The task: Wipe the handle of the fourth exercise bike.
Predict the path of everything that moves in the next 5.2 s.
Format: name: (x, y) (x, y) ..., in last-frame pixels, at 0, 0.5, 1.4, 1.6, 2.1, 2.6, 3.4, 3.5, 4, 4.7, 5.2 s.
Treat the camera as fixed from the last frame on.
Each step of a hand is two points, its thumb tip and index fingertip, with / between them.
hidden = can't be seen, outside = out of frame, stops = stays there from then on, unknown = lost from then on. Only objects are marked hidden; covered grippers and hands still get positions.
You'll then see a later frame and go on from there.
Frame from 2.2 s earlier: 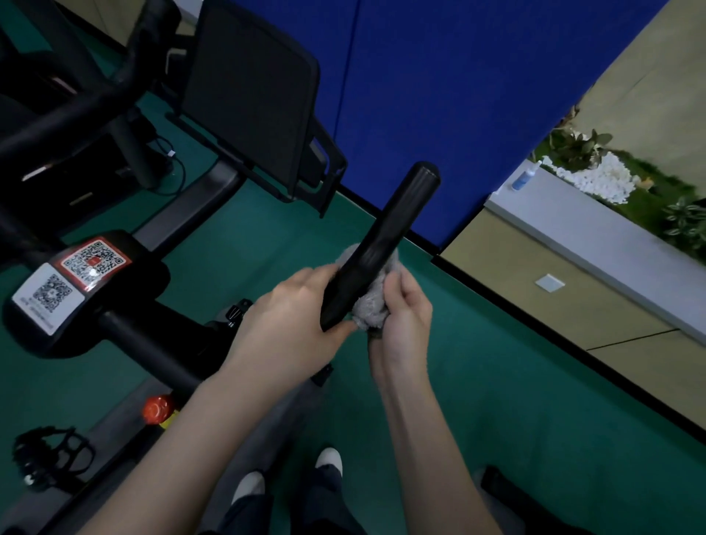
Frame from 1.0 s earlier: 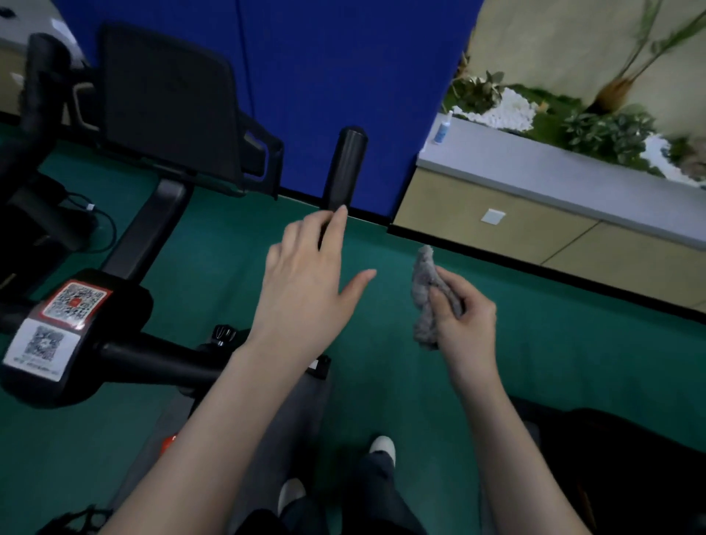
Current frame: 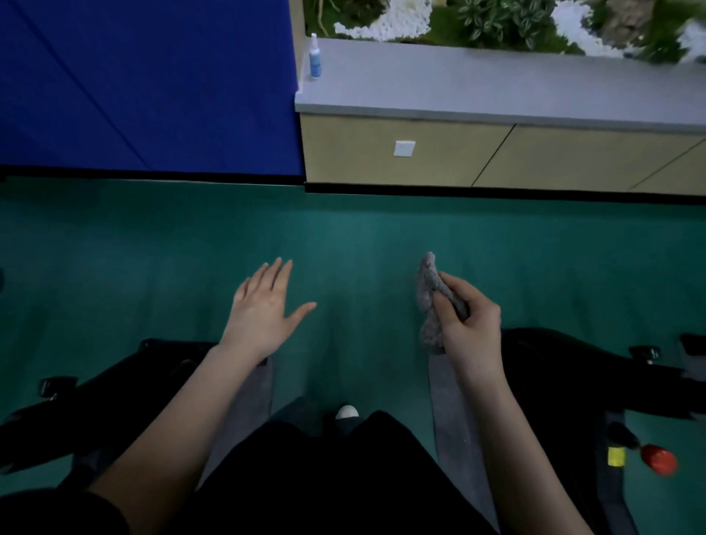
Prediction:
gray cleaning cloth: (432, 301) (390, 197) (258, 69) (244, 37) (148, 27) (16, 25) outside outside outside outside outside
left hand: (313, 299)/(284, 256) (307, 212)/(283, 180) (202, 161)/(183, 172) (194, 130)/(176, 144) (129, 114)/(116, 135) (7, 115)/(0, 140) outside outside outside outside outside
right hand: (435, 297)/(431, 277) (390, 192)/(387, 178) (253, 67)/(242, 58) (237, 36)/(225, 27) (144, 27)/(128, 20) (7, 20)/outside outside outside outside outside outside

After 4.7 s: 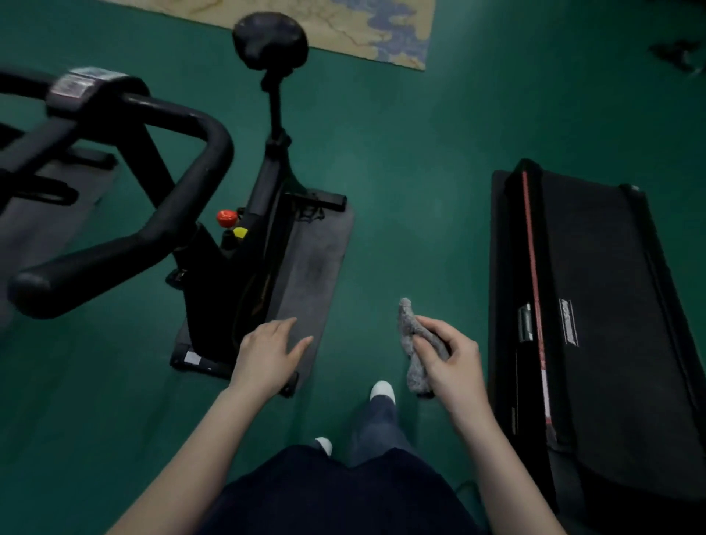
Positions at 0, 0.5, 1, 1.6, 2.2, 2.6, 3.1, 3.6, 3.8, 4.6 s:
gray cleaning cloth: (415, 345) (462, 248) (360, 173) (287, 135) (223, 46) (155, 80) outside (80, 236) (78, 242) (108, 227)
left hand: (310, 334)/(293, 312) (358, 273)/(335, 263) (297, 237)/(276, 238) (254, 236)/(230, 248) (260, 231)/(241, 262) (196, 265)/(164, 303) (80, 297)/(46, 301) (82, 288)/(49, 315) (85, 290)/(51, 315) (111, 282)/(73, 319)
right hand: (413, 340)/(408, 319) (456, 246)/(451, 228) (357, 172)/(342, 162) (283, 137)/(268, 128) (220, 56)/(207, 34) (155, 92)/(134, 73) (3, 266)/outside (70, 234)/(24, 258) (98, 229)/(52, 248) (121, 196)/(119, 224)

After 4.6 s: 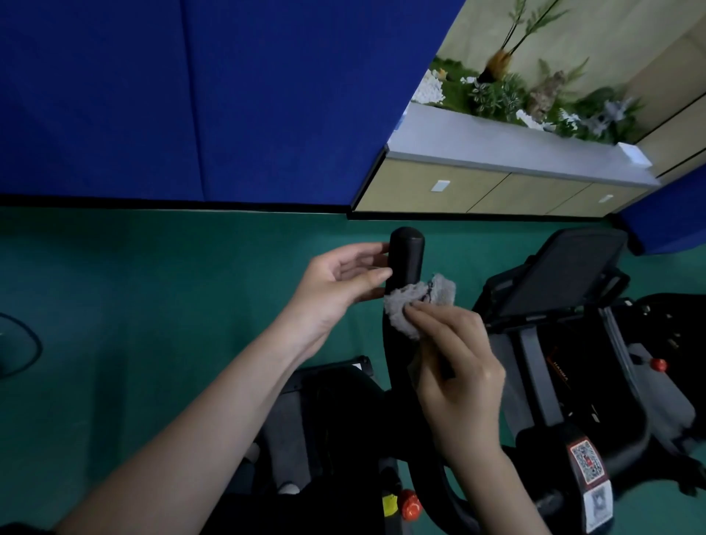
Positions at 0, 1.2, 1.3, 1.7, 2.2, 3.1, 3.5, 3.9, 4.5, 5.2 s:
gray cleaning cloth: (418, 301) (422, 316) (420, 325) (403, 292) (362, 276) (384, 264) (386, 262) (408, 206) (421, 249) (411, 309)
left hand: (387, 274)/(386, 245) (384, 288)/(385, 259) (383, 290)/(385, 263) (385, 324)/(391, 304) (396, 326)/(395, 316) (396, 324)/(391, 316) (396, 324)/(388, 312) (397, 325)/(392, 312) (395, 329)/(393, 315) (390, 332)/(392, 317)
right hand: (435, 333)/(414, 307) (429, 316)/(420, 280) (428, 332)/(419, 298) (434, 322)/(403, 299) (387, 291)/(366, 301) (366, 265)/(365, 290) (366, 261)/(363, 280) (412, 190)/(393, 196) (429, 236)/(409, 239) (418, 283)/(397, 270)

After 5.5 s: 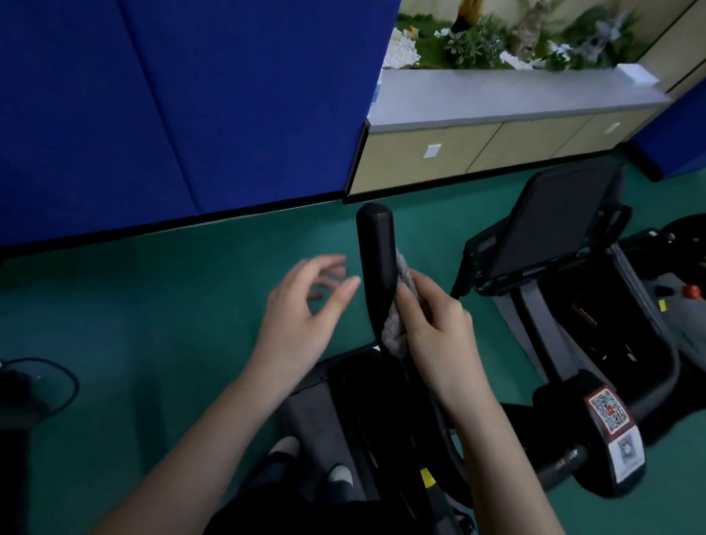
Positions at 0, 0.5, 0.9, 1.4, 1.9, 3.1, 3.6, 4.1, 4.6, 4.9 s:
gray cleaning cloth: (397, 309) (403, 325) (388, 308) (419, 357) (413, 346) (452, 421) (441, 429) (410, 389) (404, 412) (367, 344)
left hand: (355, 277)/(352, 260) (394, 220)/(389, 207) (398, 221)/(391, 208) (400, 225)/(389, 187) (422, 270)/(397, 270) (415, 264)/(392, 269) (418, 297)/(402, 294) (397, 303)/(397, 307) (394, 297)/(392, 304) (389, 291)/(391, 301)
right hand: (399, 286)/(385, 286) (403, 331)/(403, 304) (393, 326)/(384, 303) (425, 365)/(416, 339) (420, 340)/(409, 319) (459, 439)/(461, 414) (419, 439)/(445, 427) (396, 391)/(417, 387) (387, 414)/(408, 411) (356, 354)/(373, 347)

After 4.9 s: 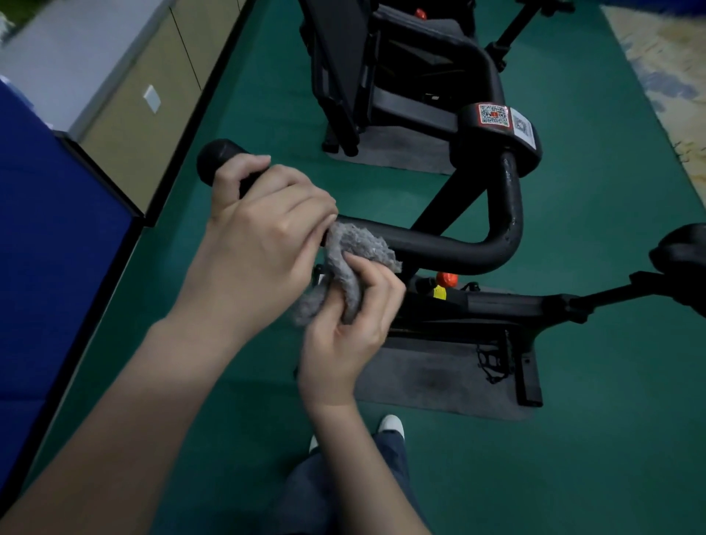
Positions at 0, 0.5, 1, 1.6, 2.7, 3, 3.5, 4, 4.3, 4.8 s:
gray cleaning cloth: (346, 265) (327, 291) (347, 295) (401, 303) (394, 221) (403, 217) (467, 234) (489, 215) (515, 213) (489, 283)
left hand: (316, 206)/(324, 213) (321, 205)/(324, 212) (330, 204)/(326, 210) (376, 220)/(369, 216) (349, 217)/(348, 218) (359, 223)/(354, 217) (420, 234)/(408, 229) (435, 230)/(417, 225) stops
right hand: (350, 280)/(353, 261) (329, 263)/(334, 262) (345, 272)/(350, 261) (399, 277)/(404, 256) (376, 207)/(351, 208) (384, 211)/(356, 208) (469, 228)/(441, 239) (530, 249)/(485, 226) (539, 249)/(518, 212) (498, 275)/(500, 254)

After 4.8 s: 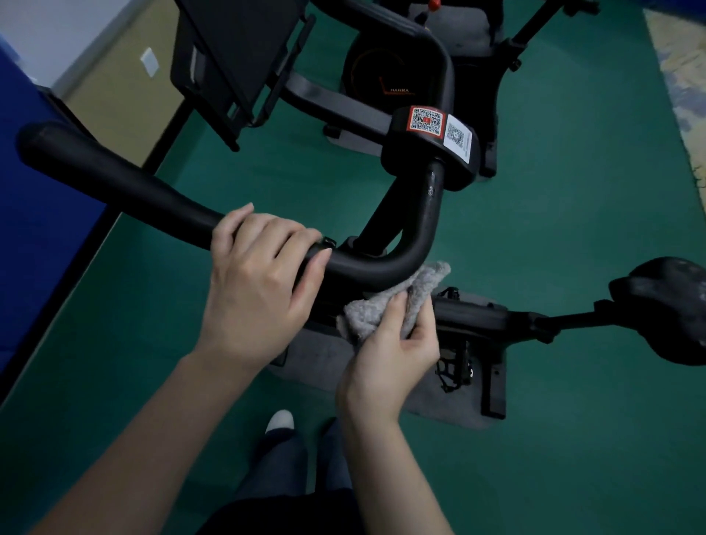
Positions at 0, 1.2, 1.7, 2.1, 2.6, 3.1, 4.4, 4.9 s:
gray cleaning cloth: (392, 301) (400, 299) (428, 229) (431, 193) (449, 194) (421, 184) (455, 215) (448, 257)
left hand: (317, 238)/(308, 233) (351, 244)/(340, 236) (374, 249)/(363, 255) (374, 251)/(364, 252) (377, 251)/(363, 248) (376, 252)/(369, 253) (426, 223)/(406, 224) (428, 229)/(410, 223)
right hand: (400, 294)/(410, 272) (395, 291)/(399, 270) (443, 265)/(426, 227) (454, 227)/(431, 198) (455, 209)/(451, 171) (453, 202)/(414, 195) (460, 219)/(455, 190) (447, 249)/(444, 233)

